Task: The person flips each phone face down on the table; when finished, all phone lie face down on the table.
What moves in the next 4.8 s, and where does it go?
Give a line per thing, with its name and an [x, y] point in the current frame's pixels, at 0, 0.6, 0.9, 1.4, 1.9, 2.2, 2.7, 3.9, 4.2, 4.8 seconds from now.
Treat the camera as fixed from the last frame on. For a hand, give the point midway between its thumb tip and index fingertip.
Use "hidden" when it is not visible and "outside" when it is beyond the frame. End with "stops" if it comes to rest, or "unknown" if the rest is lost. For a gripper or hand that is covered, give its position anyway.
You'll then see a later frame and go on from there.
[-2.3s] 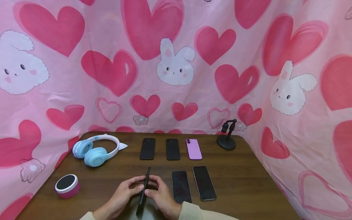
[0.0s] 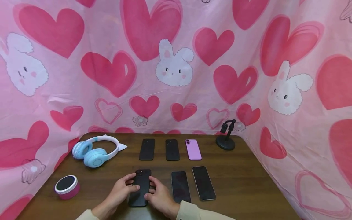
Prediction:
light blue smartphone: [180, 188] [180, 188] [180, 188] [180, 188] [180, 188] [180, 188] [181, 190] [175, 187] stops
left hand: [137, 182] [136, 177] [146, 173] [162, 173] [175, 178] [176, 181] [174, 185] [170, 178] [170, 175] [173, 176]
right hand: [145, 189] [148, 185] [155, 179] [167, 173] [179, 171] [183, 173] [184, 177] [179, 179] [175, 180] [173, 178]

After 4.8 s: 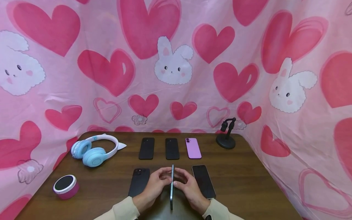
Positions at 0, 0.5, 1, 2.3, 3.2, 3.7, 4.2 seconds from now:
left hand: [173, 176] [174, 179] [173, 185] [170, 181] [171, 179] [175, 173] [193, 178]
right hand: [173, 177] [174, 176] [181, 177] [178, 179] [177, 178] [185, 167] [200, 166]

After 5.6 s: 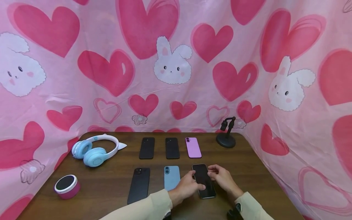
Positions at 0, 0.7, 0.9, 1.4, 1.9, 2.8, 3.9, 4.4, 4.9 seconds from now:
left hand: [201, 181] [198, 179] [199, 179] [199, 176] [199, 170] [203, 172] [202, 179] stops
right hand: [209, 172] [207, 173] [206, 173] [205, 174] [201, 175] [203, 171] [208, 172] [208, 174] [208, 175]

